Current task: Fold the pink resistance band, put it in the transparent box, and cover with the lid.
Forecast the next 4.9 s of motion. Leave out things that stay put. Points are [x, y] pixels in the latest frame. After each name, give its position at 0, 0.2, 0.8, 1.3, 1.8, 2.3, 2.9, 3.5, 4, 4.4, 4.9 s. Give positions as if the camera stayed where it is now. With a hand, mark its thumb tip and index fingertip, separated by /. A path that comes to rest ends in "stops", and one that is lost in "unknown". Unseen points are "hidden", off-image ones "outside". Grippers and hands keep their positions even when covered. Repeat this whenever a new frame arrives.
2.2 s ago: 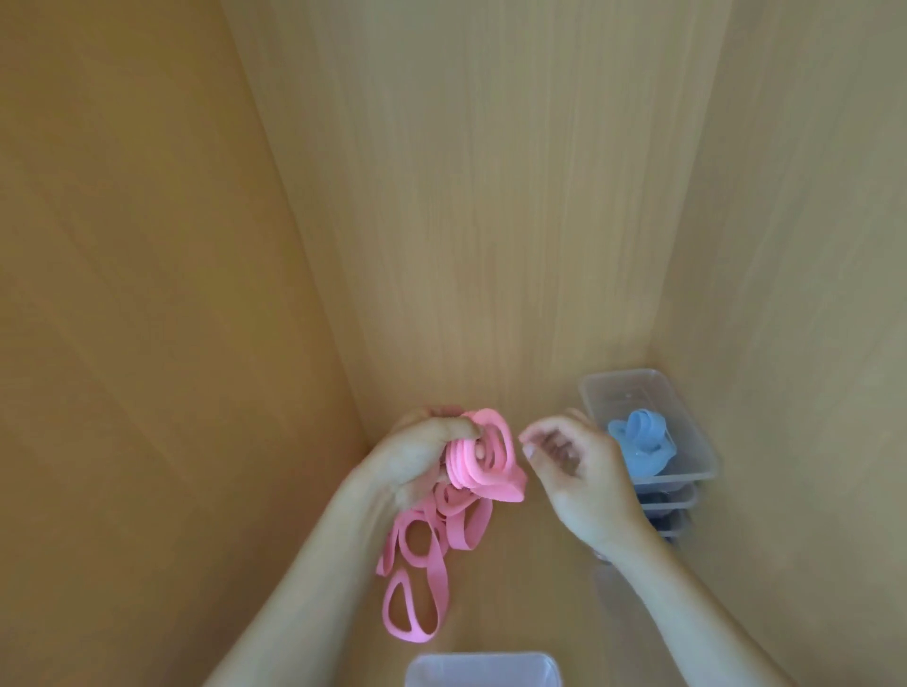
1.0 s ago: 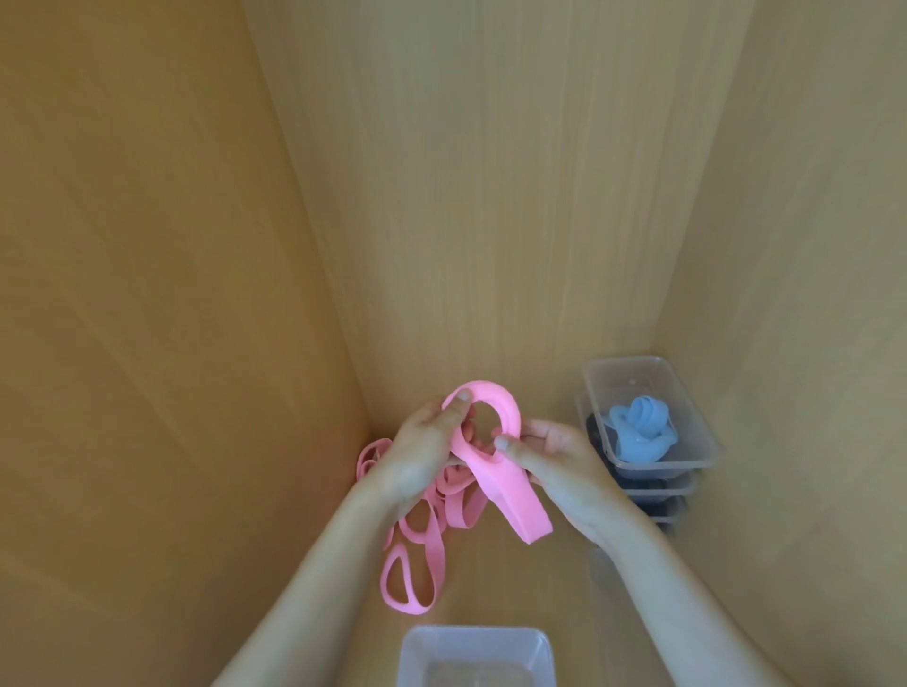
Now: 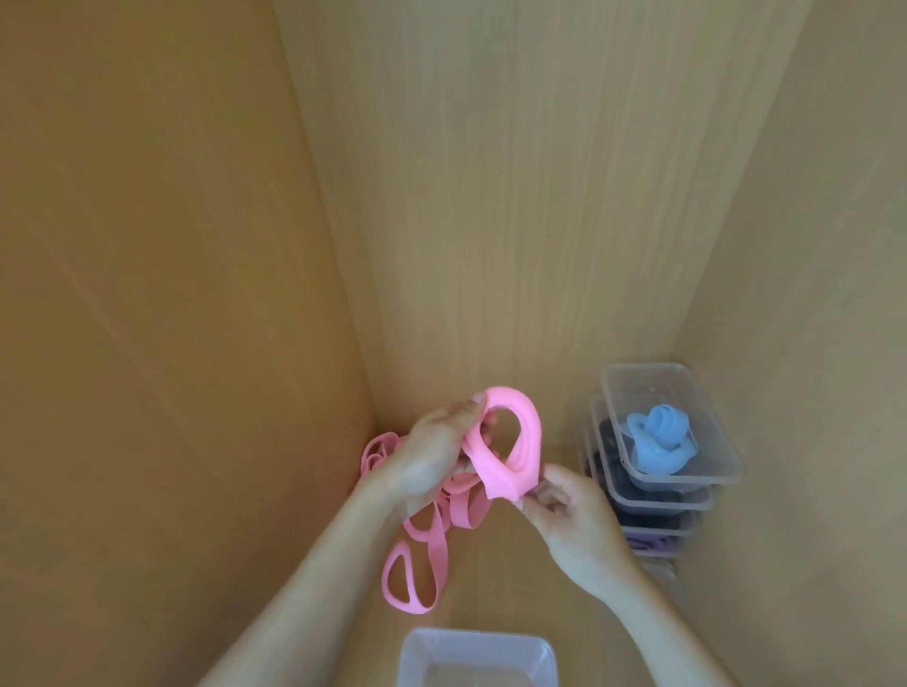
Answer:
folded pink resistance band bundle: [503, 446] [505, 448] [529, 468] [524, 476] [524, 493] [520, 475] [511, 493] [503, 582] [496, 637] outside outside
left hand: [482, 397]/[500, 423] [478, 404]/[505, 429] [510, 432]/[527, 450] [505, 443]/[511, 477] [503, 448]/[515, 481] [503, 453]/[517, 466] [494, 483]/[509, 484] [510, 603]/[496, 552] [479, 648]/[473, 621] outside/[454, 660] outside/[469, 666]
right hand: [513, 498]/[510, 494] [533, 491]/[515, 465] [532, 497]/[524, 467] [532, 508]/[520, 472] [529, 535]/[502, 501] [535, 495]/[522, 467] [531, 504]/[524, 481] [523, 581]/[533, 571] [513, 630]/[521, 619] outside/[493, 680] [500, 679]/[505, 667]

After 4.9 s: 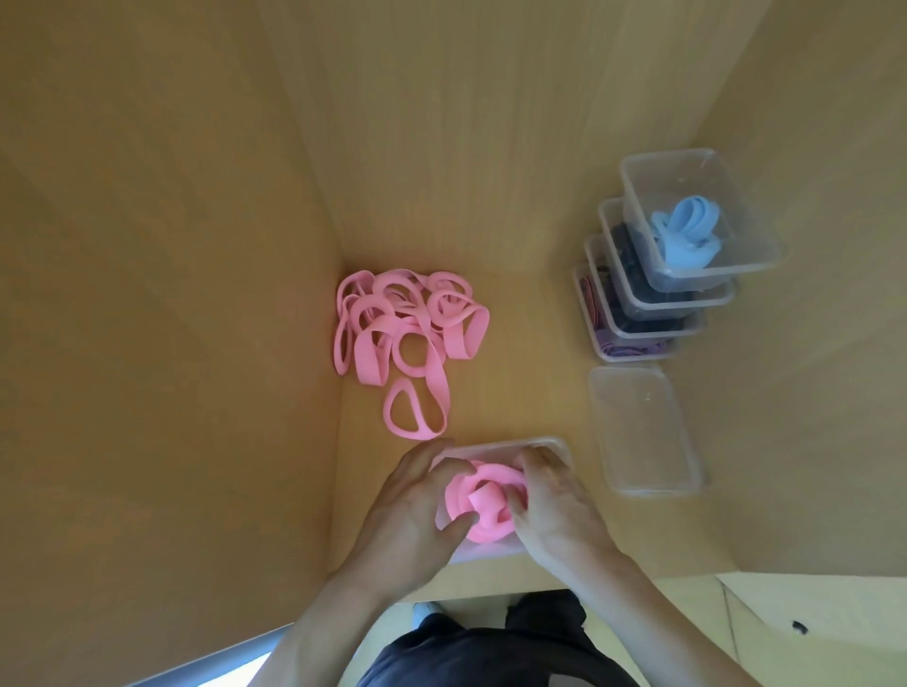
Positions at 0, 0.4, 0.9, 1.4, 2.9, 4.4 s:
folded pink resistance band bundle: [486, 501] [499, 500] [515, 505] stops
transparent plastic lid: [643, 429] [643, 429] [643, 429] [651, 420] [509, 493] [505, 508]
left hand: [478, 516]/[485, 471] [500, 496]/[499, 452] [551, 563]/[525, 431] [573, 526]/[542, 418] [456, 481]/[445, 439] [493, 498]/[472, 439]
right hand: [510, 477]/[513, 467] [545, 470]/[535, 464] [597, 479]/[632, 472] [640, 475]/[648, 476] [565, 450]/[565, 429] [525, 472]/[522, 436]

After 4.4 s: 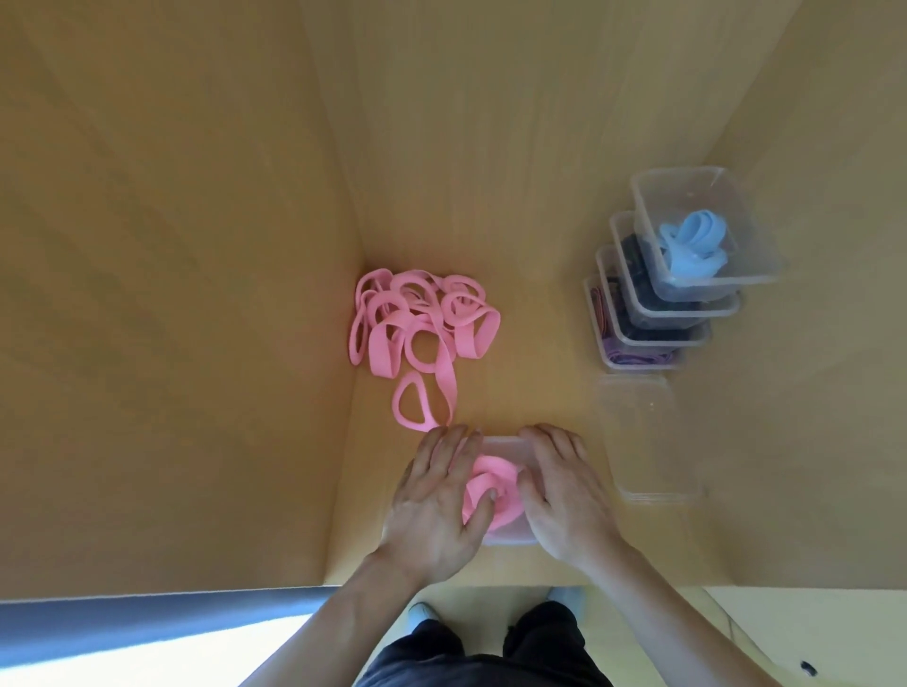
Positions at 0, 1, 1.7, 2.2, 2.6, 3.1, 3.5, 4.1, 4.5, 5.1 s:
transparent plastic lid: [499, 487] [584, 491] stops
pink resistance band with loop handles: [437, 385] [443, 385] [406, 313] [445, 244] [494, 212] [549, 225] [554, 176] [558, 263] [564, 237] [618, 278]
pink resistance band with loop handles: hidden [490, 319] [466, 313] [504, 250] [549, 222] [567, 218] [574, 169] [580, 270] [579, 233] [640, 280]
pink resistance band with loop handles: hidden hidden hidden hidden [461, 340] [461, 340] [461, 340] [461, 340] [397, 326] [405, 326]
left hand: [490, 486]/[473, 430] [448, 402]/[433, 400] [373, 337]/[378, 310] [430, 230]/[439, 215] [477, 129]/[495, 114] [522, 53]/[540, 44] [534, 38]/[541, 21] [493, 117]/[464, 112] [429, 353]/[432, 351] [445, 360]/[440, 367]
right hand: [523, 464]/[522, 431] [541, 404]/[524, 391] [473, 337]/[467, 315] [522, 210]/[507, 217] [576, 148]/[562, 143] [593, 79]/[573, 64] [617, 57]/[595, 44] [578, 142]/[567, 129] [595, 141]/[588, 123] [657, 181]/[641, 168]

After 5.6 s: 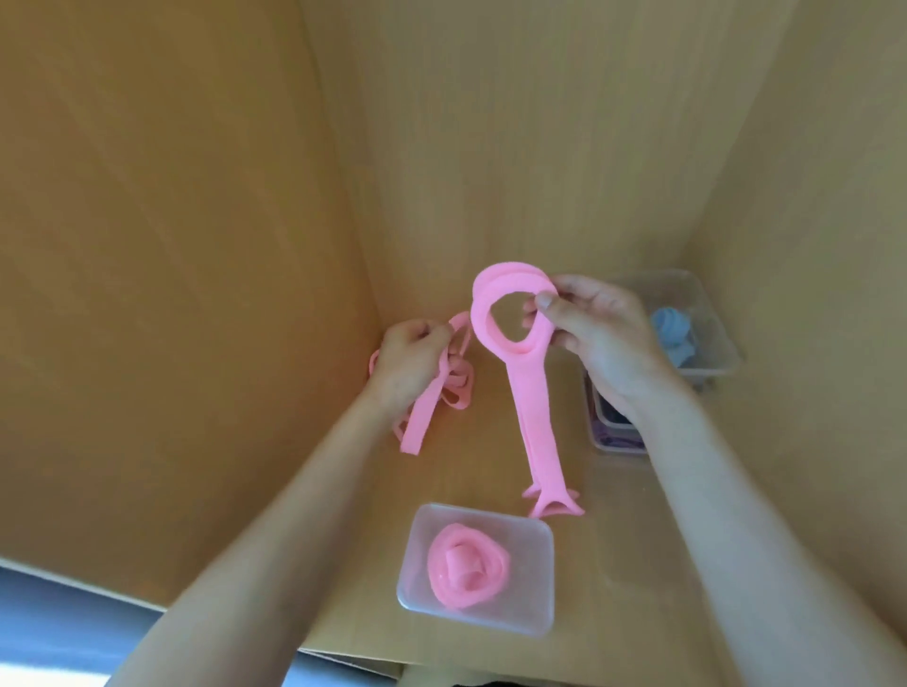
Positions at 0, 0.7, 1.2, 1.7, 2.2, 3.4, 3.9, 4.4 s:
pink resistance band with loop handles: [529, 390] [495, 318] [519, 300] [495, 270] [506, 221] [534, 142] [551, 114] [523, 129]
pink resistance band with loop handles: [429, 394] [462, 319] [504, 298] hidden hidden hidden hidden hidden
left hand: [448, 332]/[454, 353] [456, 233]/[483, 235] [506, 206]/[505, 191] [495, 167]/[509, 148] [456, 304]/[457, 288] [484, 339]/[518, 339] [534, 315]/[539, 312] [469, 333]/[486, 327]
right hand: [538, 299]/[524, 293] [522, 243]/[514, 229] [541, 197]/[547, 184] [519, 162]/[517, 129] [512, 61]/[507, 59] outside outside outside

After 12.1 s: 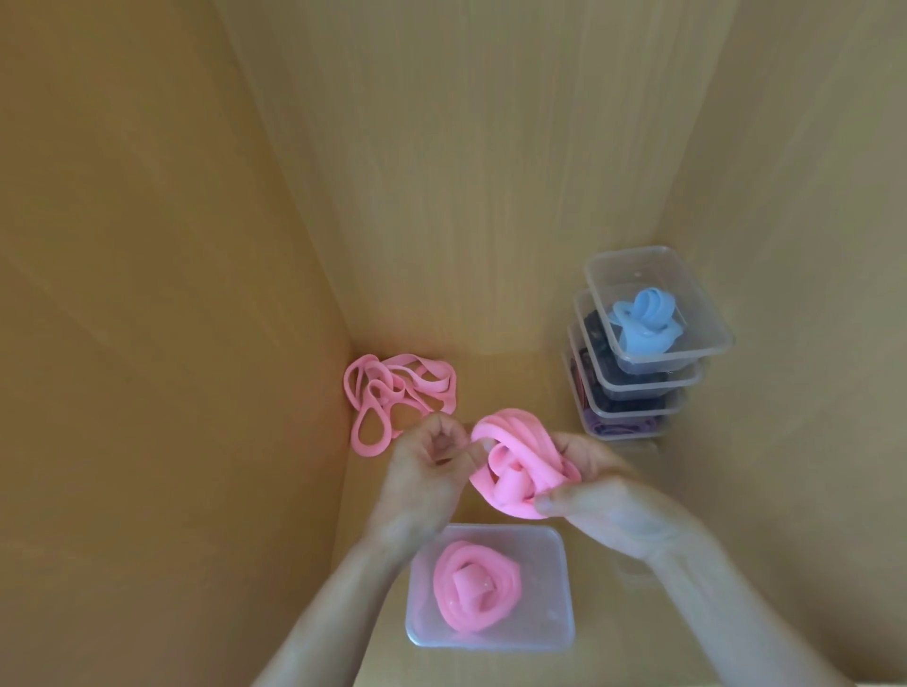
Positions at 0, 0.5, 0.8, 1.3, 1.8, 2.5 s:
pink resistance band with loop handles: [519, 463] [511, 479] [511, 479] [510, 474] [503, 488] [490, 497]
left hand: [483, 446]/[464, 452] [520, 508]/[503, 467] [501, 502]/[490, 480] [513, 486]/[488, 495] [497, 504]/[480, 499] [484, 518]/[457, 514]
right hand: [529, 510]/[497, 463] [513, 525]/[482, 478] [516, 522]/[482, 479] [521, 475]/[509, 457] [510, 493]/[505, 464] [491, 512]/[489, 473]

